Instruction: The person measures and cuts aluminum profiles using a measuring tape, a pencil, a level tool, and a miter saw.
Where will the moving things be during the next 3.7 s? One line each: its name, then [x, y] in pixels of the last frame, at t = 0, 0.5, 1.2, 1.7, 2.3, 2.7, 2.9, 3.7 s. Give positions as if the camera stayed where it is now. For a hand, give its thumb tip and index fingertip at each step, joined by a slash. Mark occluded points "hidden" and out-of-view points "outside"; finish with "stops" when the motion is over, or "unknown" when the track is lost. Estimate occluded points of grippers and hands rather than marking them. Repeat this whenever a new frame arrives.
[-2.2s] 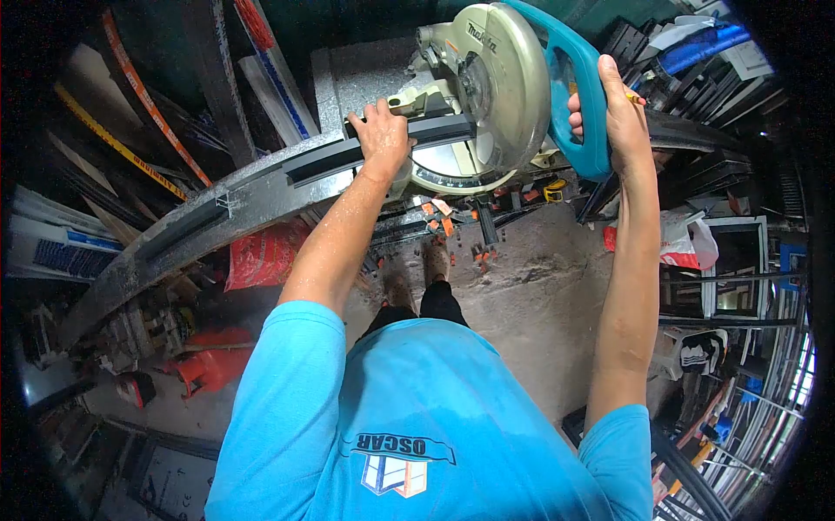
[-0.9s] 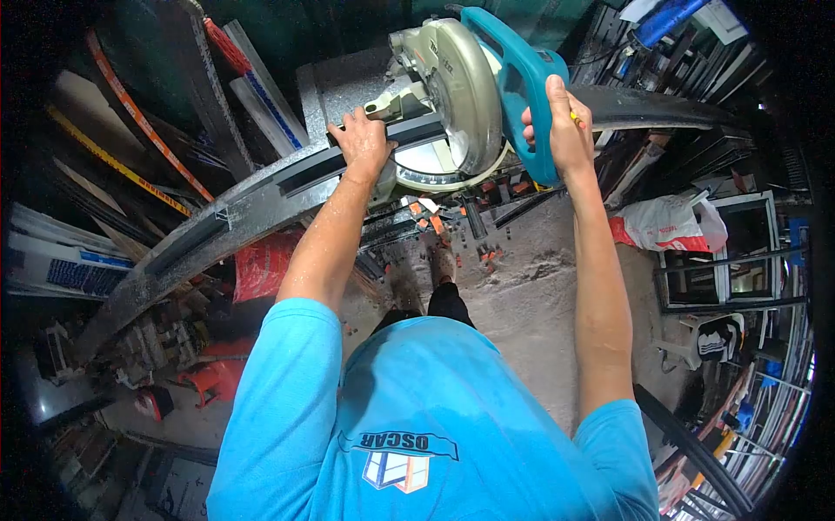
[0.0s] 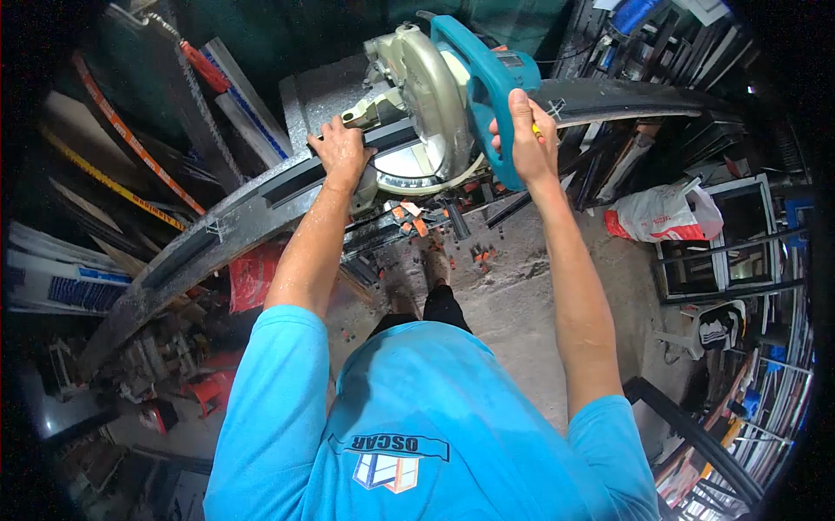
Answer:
teal and silver miter saw: [437, 107] [454, 107] [455, 90] [450, 57] [428, 36] stops
dark aluminum profile with orange film: [335, 162] [338, 157] [335, 153] [344, 151] [336, 157] [333, 157] [334, 160] [381, 170]
short dark aluminum offcut: hidden hidden hidden [512, 112] [453, 113] [539, 76] [498, 65] hidden
yellow pencil: [535, 129] [526, 144] [492, 9] [484, 64] [477, 102] [565, 100] [520, 62] hidden
left hand: [371, 153]/[358, 136] [371, 154]/[356, 138] [368, 155]/[354, 136] [369, 153]/[354, 136] [368, 154]/[352, 137] [368, 154]/[357, 136] [366, 157]/[355, 139] [402, 152]/[393, 125]
right hand: [518, 89]/[497, 114] [514, 107]/[497, 130] [485, 6]/[482, 41] outside [476, 119]/[468, 102] [545, 94]/[551, 87] [513, 66]/[514, 58] [439, 137]/[434, 142]

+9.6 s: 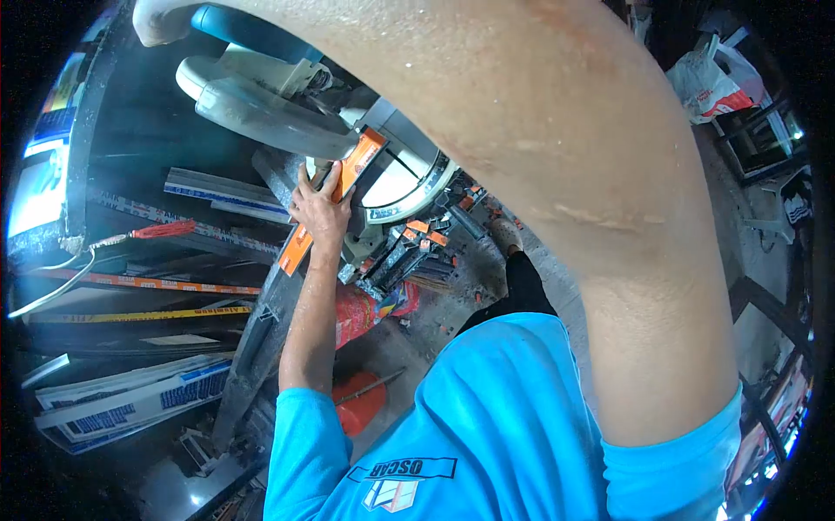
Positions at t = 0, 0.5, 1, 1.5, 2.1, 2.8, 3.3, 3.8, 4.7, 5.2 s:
teal and silver miter saw: hidden hidden [281, 99] [283, 101] [292, 122] [304, 146] [306, 147] [305, 145] [303, 150] [302, 151]

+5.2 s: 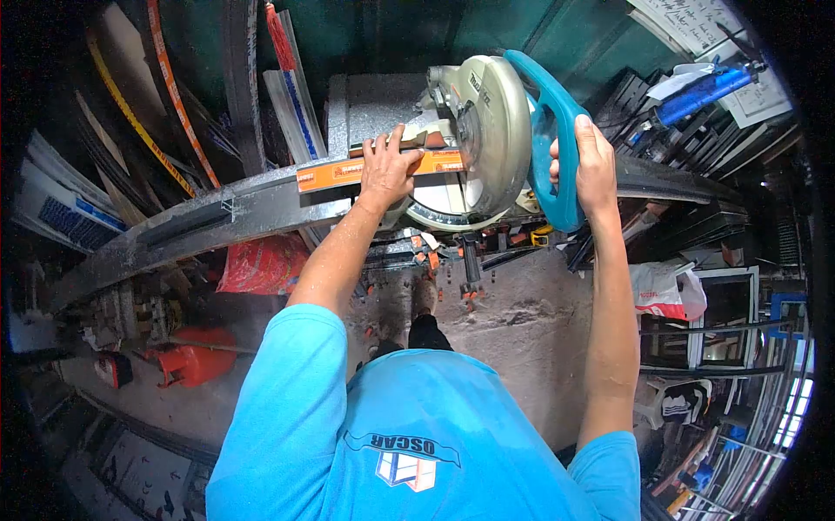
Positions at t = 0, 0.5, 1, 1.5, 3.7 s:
teal and silver miter saw: [493, 137] [494, 135] [504, 117] [510, 112] [517, 109]
dark aluminum profile with orange film: [380, 173] [379, 171] [347, 187] [295, 167] [390, 165]
left hand: [407, 176]/[421, 152] [407, 177]/[421, 153] [367, 185]/[380, 167] [272, 116]/[287, 121] [394, 178]/[409, 148]
right hand: [584, 115]/[560, 135] [585, 105]/[561, 127] [566, 34]/[566, 81] [562, 19]/[559, 62] [568, 37]/[554, 29]

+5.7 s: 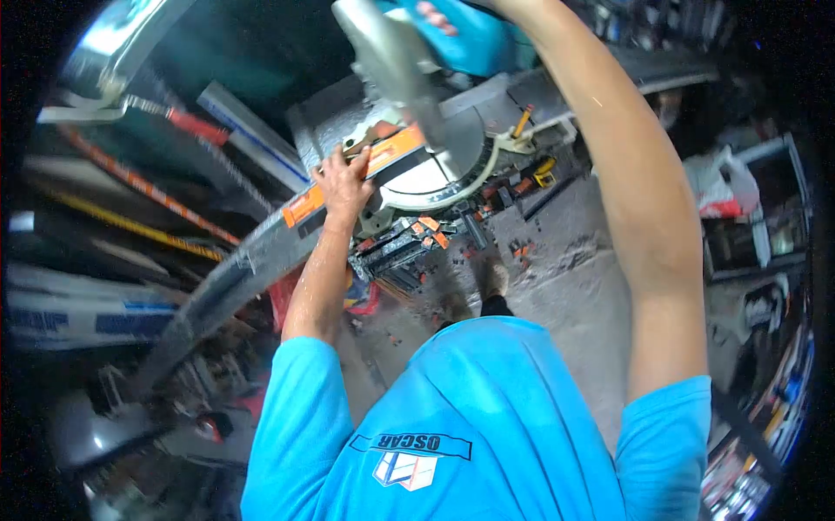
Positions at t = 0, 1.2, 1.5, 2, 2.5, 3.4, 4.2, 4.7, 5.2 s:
teal and silver miter saw: hidden [403, 107] [404, 107] [402, 108] [400, 112] [395, 80] [406, 74] [401, 70] [477, 45]
dark aluminum profile with orange film: hidden [350, 180] [350, 181] [351, 180] [351, 180] [351, 198] [331, 280] [248, 298] [186, 337]

